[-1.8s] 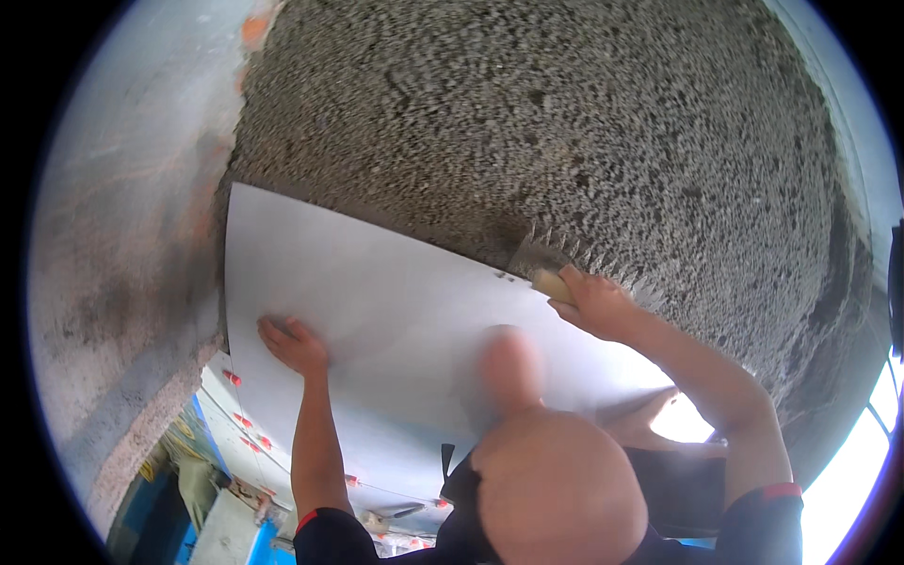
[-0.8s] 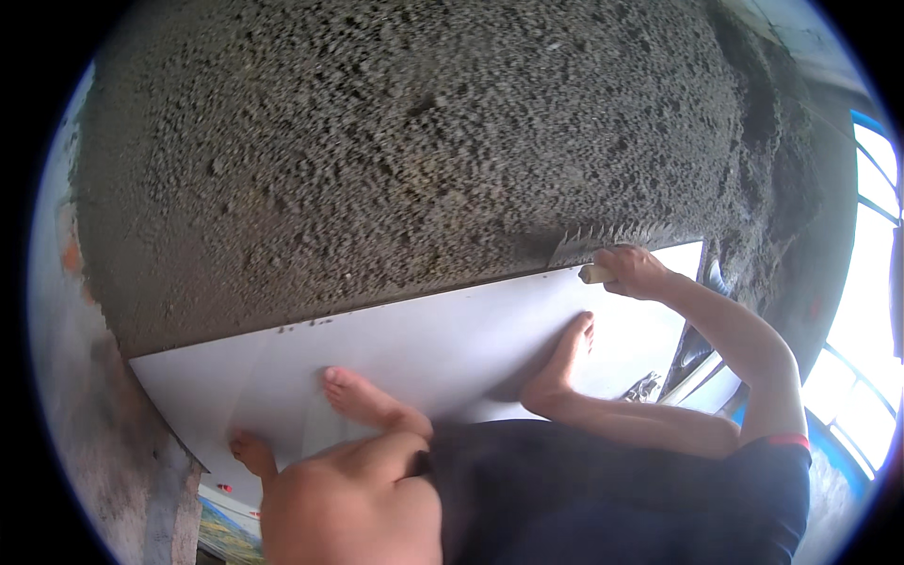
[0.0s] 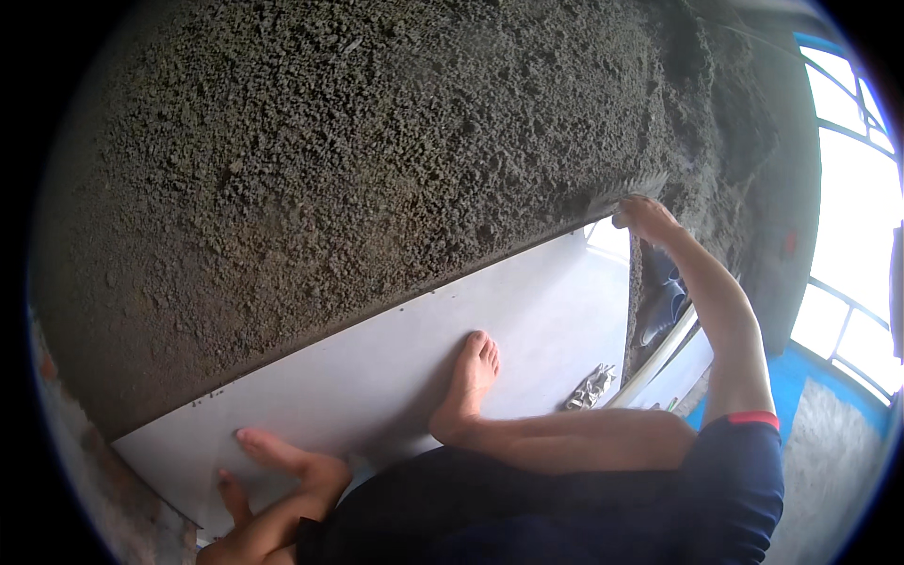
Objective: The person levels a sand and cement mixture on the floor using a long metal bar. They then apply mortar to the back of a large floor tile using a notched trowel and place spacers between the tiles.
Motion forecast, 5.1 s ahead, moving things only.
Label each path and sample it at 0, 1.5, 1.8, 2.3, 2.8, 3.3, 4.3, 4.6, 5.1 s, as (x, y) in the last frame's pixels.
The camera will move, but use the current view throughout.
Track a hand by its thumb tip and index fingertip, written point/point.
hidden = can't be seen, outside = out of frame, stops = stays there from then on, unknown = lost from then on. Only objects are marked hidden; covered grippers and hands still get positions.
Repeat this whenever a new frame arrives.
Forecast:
notched trowel: (623, 199) (612, 343) (625, 341) (625, 341) (625, 341) (625, 341) hidden hidden hidden
left hand: (172, 430)/(150, 434) (455, 350)/(417, 310) (524, 314)/(537, 267) (417, 367)/(419, 322) (416, 363)/(416, 318) (421, 359)/(421, 317) (407, 231)/(386, 158) (207, 325)/(188, 298) outside
right hand: (629, 224)/(622, 219) (617, 341)/(634, 318) (536, 347)/(541, 318) (534, 283)/(550, 246) (490, 364)/(479, 319) (596, 248)/(621, 219) (601, 65)/(535, 40) (278, 126)/(271, 67) (419, 430)/(407, 442)

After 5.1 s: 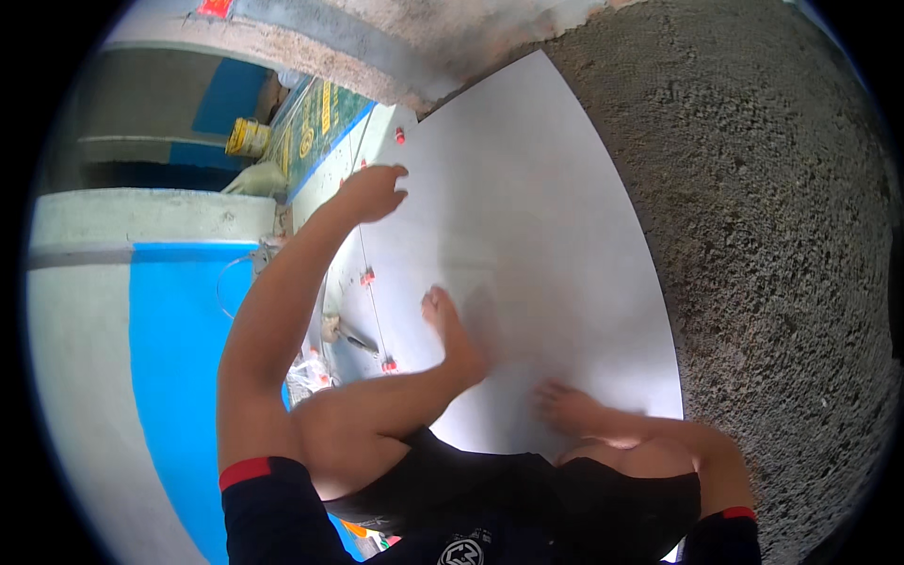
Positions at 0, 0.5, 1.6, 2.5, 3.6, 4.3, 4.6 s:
handful of white tile spacer clips: hidden hidden hidden hidden hidden (327, 362) (366, 273)
left hand: (405, 195)/(406, 178) (470, 356)/(482, 330) (473, 324)/(474, 311) (336, 369)/(333, 373) (331, 379)/(326, 383) (327, 350)/(326, 352) (368, 281)/(369, 268)
right hand: (556, 421)/(540, 406) (615, 266)/(621, 227) (508, 341)/(514, 342) (517, 344)/(525, 339) (493, 291)/(508, 283) (507, 301)/(522, 292) (455, 280)/(457, 261)

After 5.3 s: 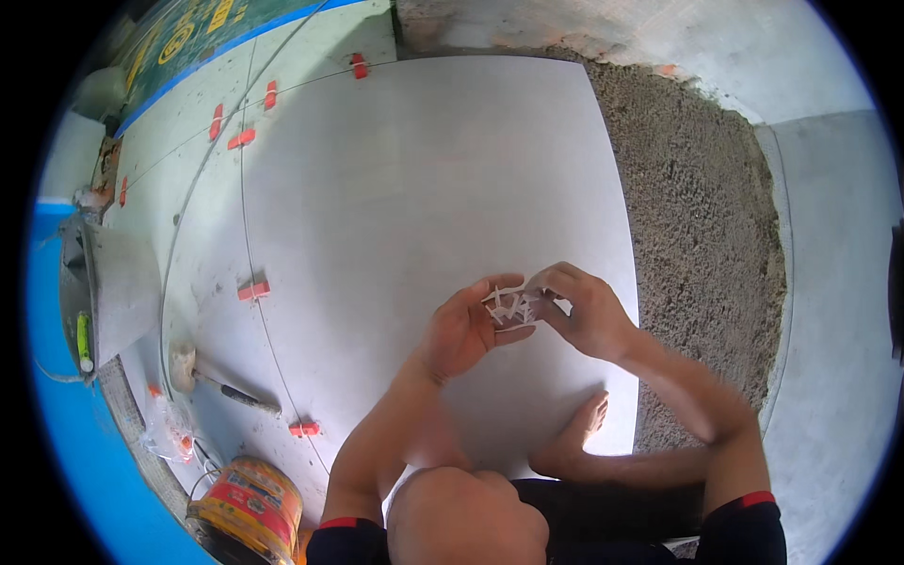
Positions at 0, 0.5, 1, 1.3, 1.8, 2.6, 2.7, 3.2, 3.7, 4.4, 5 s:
handful of white tile spacer clips: (508, 308) (527, 335) (618, 322) (641, 346) (644, 355) (611, 327) (613, 330) (606, 322) (588, 362) (595, 388) (604, 381)
white tile spacer clip: hidden (666, 336) (640, 386) (638, 402) (580, 532) (614, 524) (612, 523) (613, 520) (621, 522) stops
left hand: (486, 283)/(522, 279) (526, 338)/(538, 326) (622, 331)/(619, 322) (643, 342)/(641, 346) (639, 362)/(643, 360) (608, 334)/(609, 327) (610, 337)/(611, 329) (603, 329)/(604, 320) (590, 366)/(585, 363) (604, 388)/(591, 396) (611, 386)/(599, 388)
right hand: (541, 306)/(535, 285) (666, 335)/(659, 332) (630, 383)/(622, 379) (631, 407)/(625, 405) (572, 531)/(568, 529) (608, 527)/(606, 525) (605, 526)/(604, 525) (607, 526)/(606, 521) (607, 427)/(616, 411) (615, 416)/(611, 406) (629, 487)/(628, 486)

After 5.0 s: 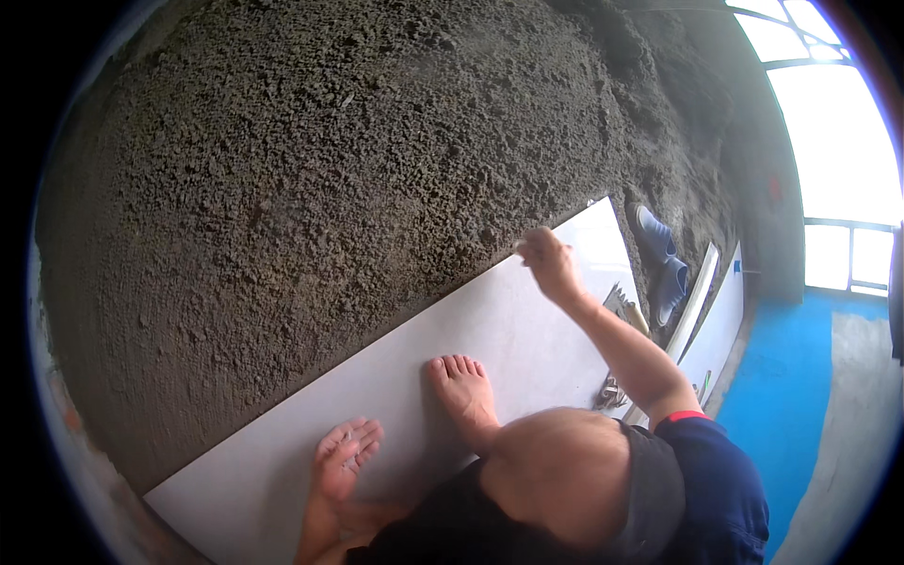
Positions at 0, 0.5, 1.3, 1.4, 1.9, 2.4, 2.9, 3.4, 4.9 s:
handful of white tile spacer clips: (350, 449) (346, 449) (341, 445) (340, 444) (339, 442) (339, 440) (350, 432) (377, 444) hidden
left hand: (352, 444)/(362, 422) (350, 443)/(357, 421) (344, 442)/(352, 418) (344, 441)/(351, 416) (342, 439)/(349, 415) (342, 439)/(350, 412) (354, 432)/(363, 406) (389, 446)/(398, 420) (377, 432)/(383, 425)
right hand: (524, 247)/(524, 240) (518, 248)/(519, 249) (523, 243)/(522, 245) (524, 245)/(523, 246) (525, 252)/(518, 250) (523, 249)/(521, 252) (521, 259)/(518, 252) (414, 441)/(394, 428) (401, 338)/(397, 338)

